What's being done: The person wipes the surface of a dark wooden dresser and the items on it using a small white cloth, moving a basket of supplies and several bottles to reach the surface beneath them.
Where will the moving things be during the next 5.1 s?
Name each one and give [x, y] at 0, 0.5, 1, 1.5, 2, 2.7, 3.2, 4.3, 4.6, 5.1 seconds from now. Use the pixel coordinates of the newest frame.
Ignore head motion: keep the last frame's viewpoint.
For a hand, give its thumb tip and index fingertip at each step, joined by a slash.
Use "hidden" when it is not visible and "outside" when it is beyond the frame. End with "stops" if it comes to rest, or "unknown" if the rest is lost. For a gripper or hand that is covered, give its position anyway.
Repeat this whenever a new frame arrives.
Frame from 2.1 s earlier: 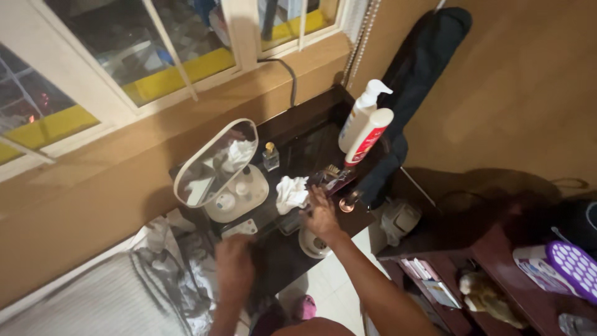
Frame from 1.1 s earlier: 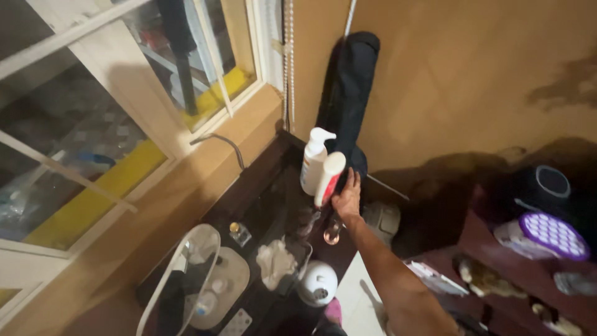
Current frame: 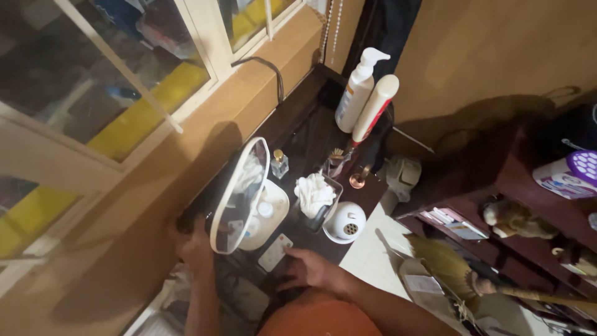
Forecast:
dark wooden dresser: [289, 182] [292, 189] [289, 188] [299, 192] [295, 187] [299, 187] [293, 190] [299, 165] [305, 162] [304, 161]
left hand: [200, 215]/[181, 211] [199, 216]/[183, 211] [199, 220]/[174, 216] [263, 284]/[263, 269] [266, 275]/[269, 267] [268, 274]/[272, 268] [266, 277]/[268, 268] [379, 127]/[373, 116] [384, 123]/[380, 112] [390, 125]/[385, 115]
right hand: [286, 249]/[277, 256] [281, 247]/[276, 255] [278, 246]/[273, 253] [283, 247]/[271, 250] [278, 242]/[263, 246] [272, 265]/[259, 265] [273, 266]/[256, 276] [363, 137]/[369, 123] [367, 126]/[371, 116] [371, 126]/[375, 115]

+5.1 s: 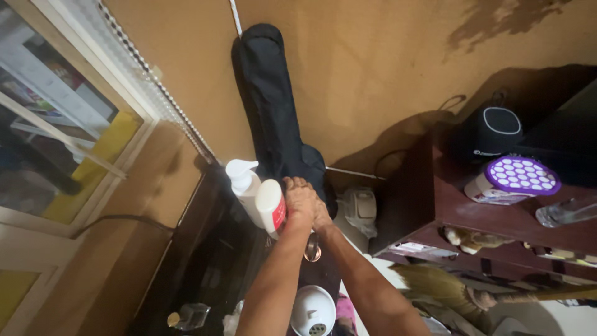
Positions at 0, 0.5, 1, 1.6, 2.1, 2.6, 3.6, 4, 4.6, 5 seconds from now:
dark wooden dresser: [229, 285] [233, 279] [238, 280] [234, 278] [235, 284] [240, 282] [242, 282] [246, 279] [251, 280] [234, 298]
left hand: [312, 198]/[305, 187] [322, 199]/[317, 190] [325, 199]/[317, 188] [330, 201]/[322, 190] [330, 202]/[323, 192] [332, 204]/[327, 191] [327, 212]/[320, 190] [319, 221]/[321, 196] [311, 212]/[321, 184] [352, 272]/[356, 251]
right hand: [294, 205]/[296, 189] [305, 210]/[311, 195] [309, 210]/[312, 197] [313, 211]/[315, 195] [314, 212]/[315, 199] [316, 212]/[320, 197] [319, 210]/[315, 186] [319, 212]/[316, 188] [317, 203]/[322, 184] [323, 221]/[330, 204]

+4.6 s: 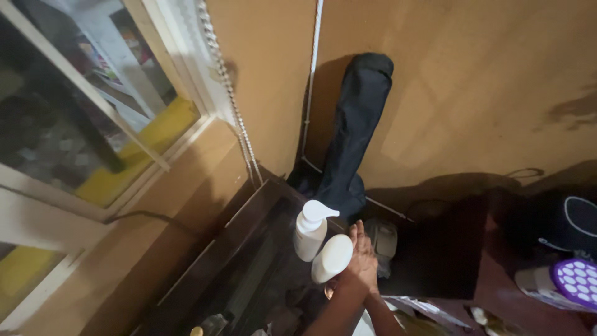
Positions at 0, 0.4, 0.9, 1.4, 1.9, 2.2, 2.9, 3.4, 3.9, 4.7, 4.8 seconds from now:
white cloth: outside outside outside [246, 324] [256, 278] [262, 237] [255, 320] outside outside outside outside
dark wooden dresser: [252, 299] [230, 316] stops
left hand: [340, 254]/[356, 223] outside/[389, 327] outside outside/[263, 323] [272, 299]/[269, 274] [274, 256]/[273, 236] outside/[260, 314] outside outside outside outside
right hand: [343, 240]/[355, 222] [346, 262]/[358, 245] outside outside outside/[281, 318] outside/[280, 322] outside outside outside outside outside

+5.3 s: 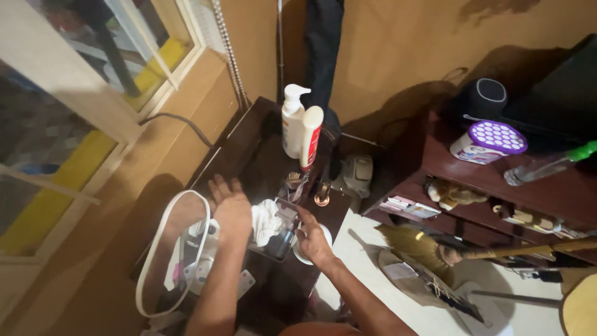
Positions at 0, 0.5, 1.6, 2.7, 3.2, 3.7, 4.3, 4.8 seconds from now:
white cloth: [265, 221] [265, 221] [265, 221] [265, 221] hidden hidden [222, 225] [230, 215]
white vanity mirror with tray base: [180, 256] [180, 256] [180, 256] [205, 250] [222, 240] [250, 221] [269, 208] [271, 207]
square glass perfume bottle with gold cap: [246, 193] [261, 186] [294, 162] stops
left hand: [238, 196]/[234, 179] [255, 183]/[261, 171] [286, 171]/[290, 148] [285, 268]/[286, 258] [278, 275]/[285, 257] [270, 280]/[280, 264] [232, 238]/[238, 226] [243, 221]/[243, 207]
right hand: [299, 232]/[298, 206] [304, 226]/[301, 206] [311, 224]/[307, 202] [246, 230]/[242, 224] [261, 223]/[255, 217] [282, 211]/[277, 204] [301, 200]/[299, 193] [289, 234]/[306, 219]

